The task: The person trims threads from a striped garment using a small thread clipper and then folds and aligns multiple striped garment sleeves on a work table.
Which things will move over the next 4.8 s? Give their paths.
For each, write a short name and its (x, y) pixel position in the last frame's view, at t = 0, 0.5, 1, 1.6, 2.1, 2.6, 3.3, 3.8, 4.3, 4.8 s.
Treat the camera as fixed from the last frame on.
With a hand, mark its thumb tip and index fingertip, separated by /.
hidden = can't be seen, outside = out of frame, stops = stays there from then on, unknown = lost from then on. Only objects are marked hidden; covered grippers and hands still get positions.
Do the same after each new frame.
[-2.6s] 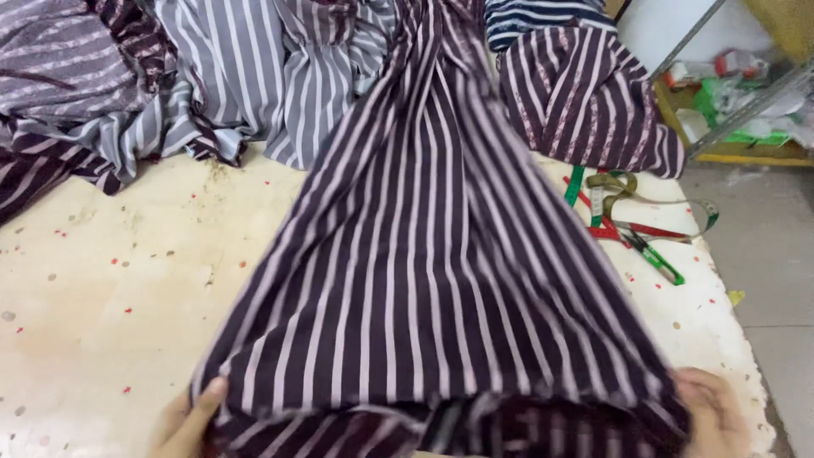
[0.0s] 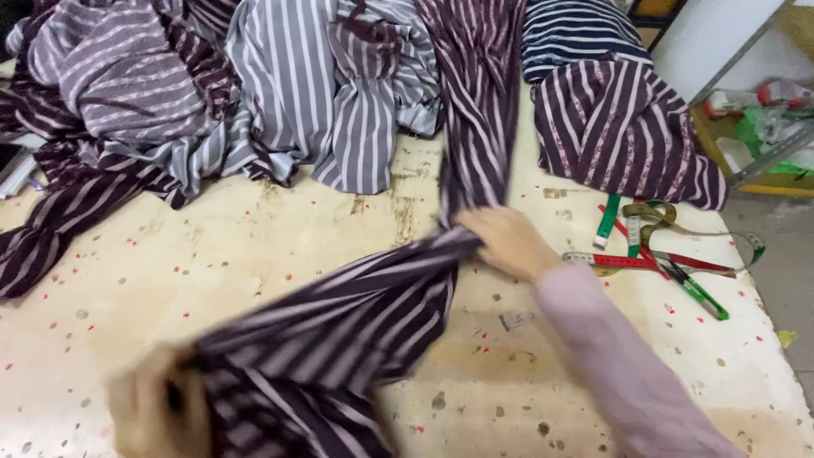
dark purple striped garment: (439, 248) (477, 345) (459, 346) (477, 348) (458, 350) (468, 338) (463, 338) (464, 340) (463, 349) (453, 348)
left hand: (179, 372)/(185, 349) (281, 292)/(298, 297) (252, 317)/(274, 319) (254, 318)/(280, 319) (256, 314)/(279, 316) (255, 308)/(272, 310) (257, 302)/(274, 310) (260, 305)/(276, 309) (277, 306)/(290, 312) (281, 320)/(289, 319)
right hand: (467, 237)/(452, 229) (564, 457)/(558, 405) (478, 383)/(475, 376) (450, 392)/(451, 385) (501, 349)/(492, 353) (500, 382)/(504, 366) (485, 371)/(473, 369) (471, 382)/(465, 381) (516, 411)/(539, 403) (547, 421)/(543, 395)

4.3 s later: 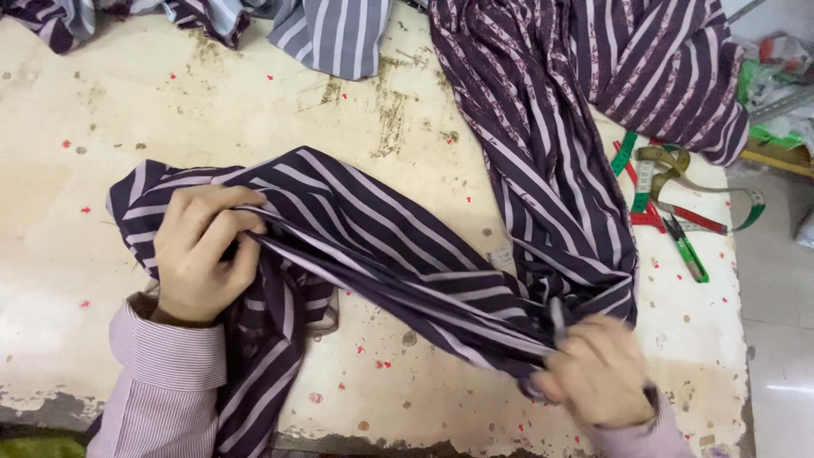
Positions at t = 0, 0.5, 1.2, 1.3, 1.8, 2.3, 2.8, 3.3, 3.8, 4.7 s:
left hand: (235, 218)/(254, 229) (242, 239)/(254, 239) (265, 225)/(282, 219) (264, 222)/(277, 218) (273, 223)/(285, 221) (274, 222)/(283, 220) (268, 226)/(280, 222) (270, 235)/(281, 231) (255, 231)/(266, 227) (247, 226)/(258, 225)
right hand: (528, 369)/(552, 361) (567, 386)/(568, 359) (541, 368)/(528, 352) (534, 349)/(521, 344) (484, 353)/(481, 342) (517, 384)/(525, 381) (512, 412)/(507, 391) (498, 324)/(501, 316) (558, 372)/(542, 367) (548, 369)/(521, 365)

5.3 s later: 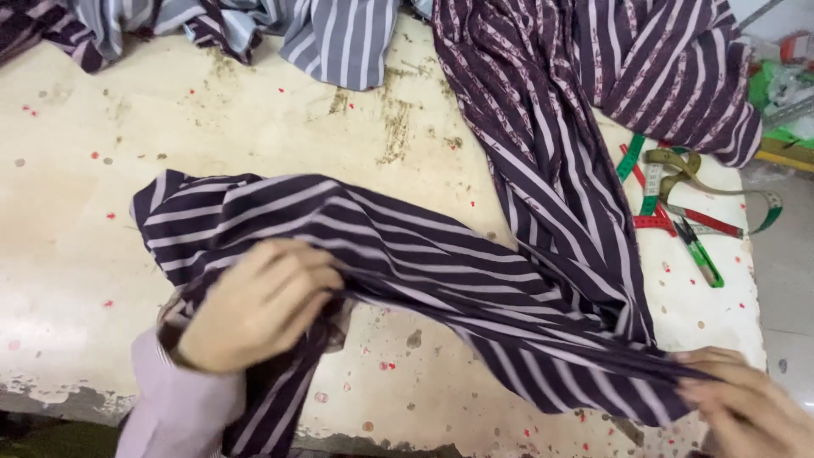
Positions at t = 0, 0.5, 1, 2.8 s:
dark purple striped garment: (509, 286) (497, 270) (502, 267) (466, 260)
left hand: (335, 297)/(339, 278) (334, 326)/(354, 330) (329, 344)/(346, 323) (109, 300)/(80, 293)
right hand: (690, 400)/(684, 383) (724, 334)/(715, 336) (713, 353)/(706, 352) (756, 367)/(760, 371)

